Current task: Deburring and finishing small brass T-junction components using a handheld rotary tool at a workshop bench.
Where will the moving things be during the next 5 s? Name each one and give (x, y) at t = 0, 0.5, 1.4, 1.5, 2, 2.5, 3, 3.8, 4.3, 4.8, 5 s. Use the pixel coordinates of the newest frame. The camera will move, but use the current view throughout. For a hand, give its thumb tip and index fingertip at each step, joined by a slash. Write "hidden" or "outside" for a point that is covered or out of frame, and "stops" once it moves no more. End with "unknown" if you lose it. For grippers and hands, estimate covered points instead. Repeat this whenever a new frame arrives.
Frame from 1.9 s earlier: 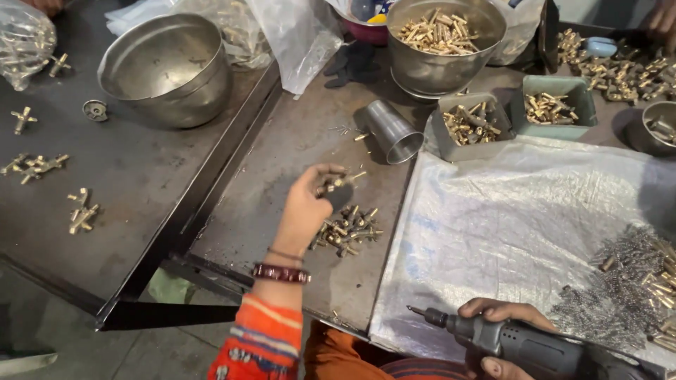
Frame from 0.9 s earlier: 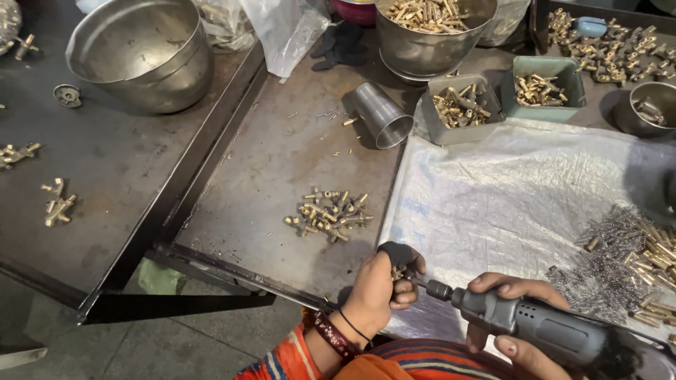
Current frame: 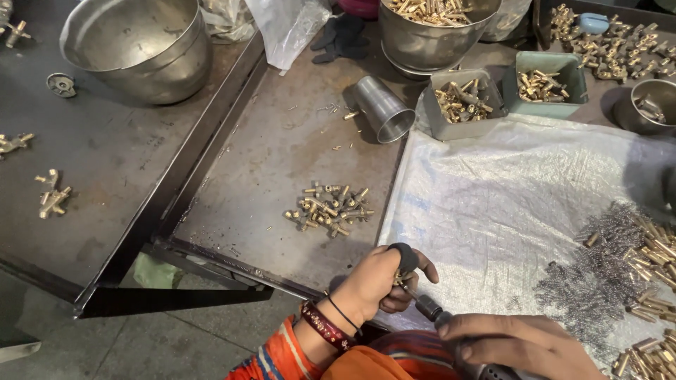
grey handheld rotary tool: (491, 368) (498, 370) (507, 372) (506, 371) (541, 357) (548, 341) (533, 366) (539, 344) (510, 358) (520, 349) (536, 341)
handful of brass T-fittings: hidden hidden hidden (305, 241) (364, 254) (401, 274) (400, 278) (239, 167) hidden hidden hidden
handful of brass T-fittings: hidden hidden hidden hidden hidden hidden hidden hidden (304, 214) (329, 252) (369, 274)
left hand: (414, 254)/(431, 279) (416, 260)/(433, 281) (303, 251)/(303, 224) (305, 260)/(307, 233) (368, 236)/(370, 244) (402, 251)/(415, 268) (407, 253)/(427, 270) (209, 176)/(246, 167) (308, 235)/(310, 213) (328, 262)/(341, 252) (373, 245)/(383, 256)
right hand: (479, 367)/(469, 354) (484, 374)/(473, 356) (473, 369)/(462, 341) (464, 377)/(461, 343) (481, 364)/(499, 309) (494, 356)/(505, 301) (476, 375)/(488, 331) (485, 361)/(495, 308) (460, 365)/(466, 323) (470, 362)/(477, 316) (485, 354)/(499, 300)

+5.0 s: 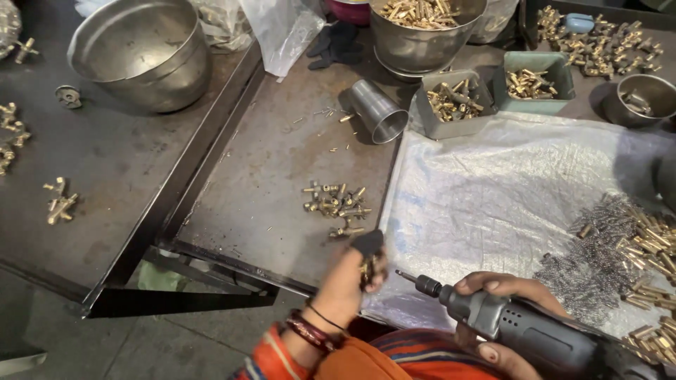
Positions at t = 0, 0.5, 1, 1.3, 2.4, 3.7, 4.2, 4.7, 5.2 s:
grey handheld rotary tool: (528, 328) (543, 329) (539, 298) (533, 289) (525, 296) (527, 324) (502, 361) (487, 364) (480, 363)
handful of brass T-fittings: (368, 270) (388, 275) (392, 283) (402, 281) hidden hidden hidden hidden hidden
handful of brass T-fittings: (346, 231) (346, 231) (346, 231) (346, 231) (346, 234) (393, 270) (393, 274) (395, 280) (396, 280)
left hand: (371, 242)/(381, 253) (393, 245)/(412, 271) (392, 254)/(418, 258) (396, 265)/(419, 248) (342, 255)/(344, 232) (393, 246)/(406, 266) (393, 248)/(415, 265) (393, 257)/(414, 271) (398, 256)/(416, 274)
right hand: (480, 343)/(492, 290) (492, 347)/(496, 294) (520, 308)/(498, 269) (517, 283)/(494, 263) (488, 311)/(477, 272) (479, 342)/(485, 292) (485, 355)/(467, 339) (483, 375)/(456, 357) outside/(447, 365)

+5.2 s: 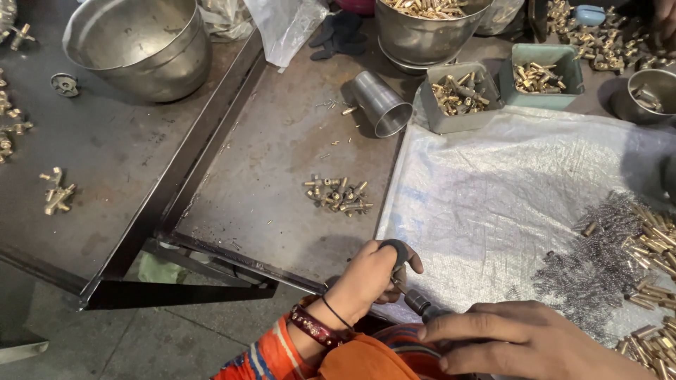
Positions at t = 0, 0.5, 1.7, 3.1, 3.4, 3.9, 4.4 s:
grey handheld rotary tool: (481, 363) (481, 362) (473, 356) (529, 319) (526, 328) (497, 354) (495, 357)
handful of brass T-fittings: hidden hidden (296, 214) (384, 268) (391, 268) (394, 276) (395, 277)
left hand: (398, 252)/(416, 270) (403, 256)/(416, 275) (309, 227)/(306, 203) (387, 239)/(398, 261) (394, 240)/(403, 264) (390, 256)/(407, 262) (393, 257)/(411, 268)
right hand: outside/(447, 365) outside/(462, 364) (462, 368)/(439, 344) (475, 333)/(485, 283) (469, 343)/(479, 292) (478, 357)/(458, 334) (474, 357)/(458, 344)

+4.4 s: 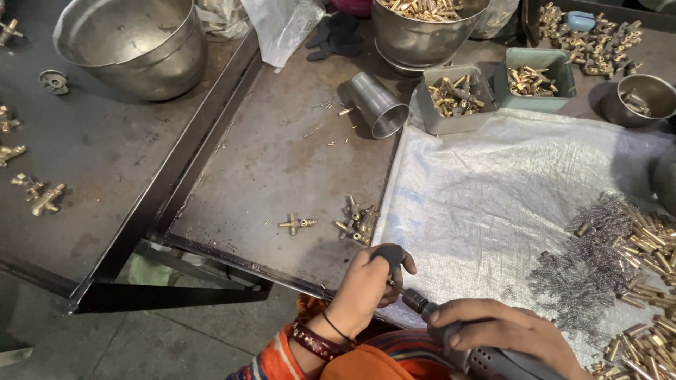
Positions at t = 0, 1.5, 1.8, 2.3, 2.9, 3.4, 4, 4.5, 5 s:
grey handheld rotary tool: (494, 363) (524, 325) (522, 331) (501, 354) (493, 363) (496, 353) (485, 360) (492, 353) (524, 326)
handful of brass T-fittings: (297, 224) (394, 269) (391, 266) (391, 268) (395, 277) (58, 124) hidden hidden hidden
handful of brass T-fittings: hidden hidden hidden hidden hidden hidden (352, 231) (325, 221) (393, 273)
left hand: (391, 260)/(409, 272) (395, 243)/(407, 267) (387, 231)/(406, 263) (393, 245)/(410, 260) (396, 256)/(414, 271) (187, 176)/(225, 150) (352, 255)/(351, 222) (316, 229)/(323, 210) (395, 243)/(410, 267)
right hand: (473, 363)/(457, 350) (470, 341)/(479, 294) (465, 343)/(477, 296) (464, 363)/(464, 333) (482, 367)/(458, 348) (467, 354)/(455, 330) (461, 354)/(444, 330) (453, 355)/(452, 320) (472, 337)/(480, 294)

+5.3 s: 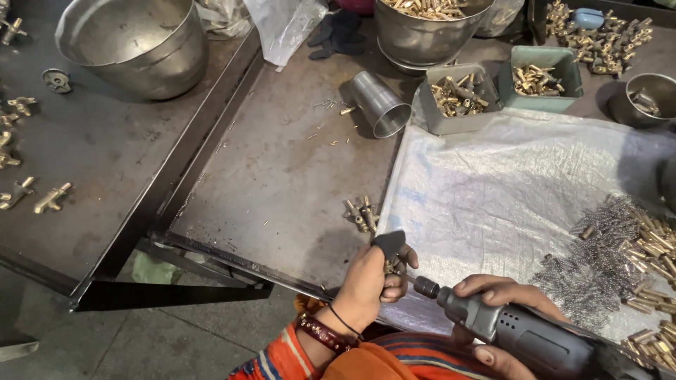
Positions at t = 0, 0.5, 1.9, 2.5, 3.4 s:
grey handheld rotary tool: (530, 332) (514, 356) (523, 342) (500, 356) (517, 337)
handful of brass T-fittings: (394, 267) (393, 267) (41, 117) hidden hidden
left hand: (395, 235)/(410, 266) (399, 242)/(414, 267) (142, 176)/(169, 137) (353, 247)/(354, 224) (344, 198)/(362, 197)
right hand: (473, 344)/(487, 297) (461, 365)/(472, 325) (466, 351)/(479, 311) (448, 364)/(457, 324) (459, 340)/(468, 301)

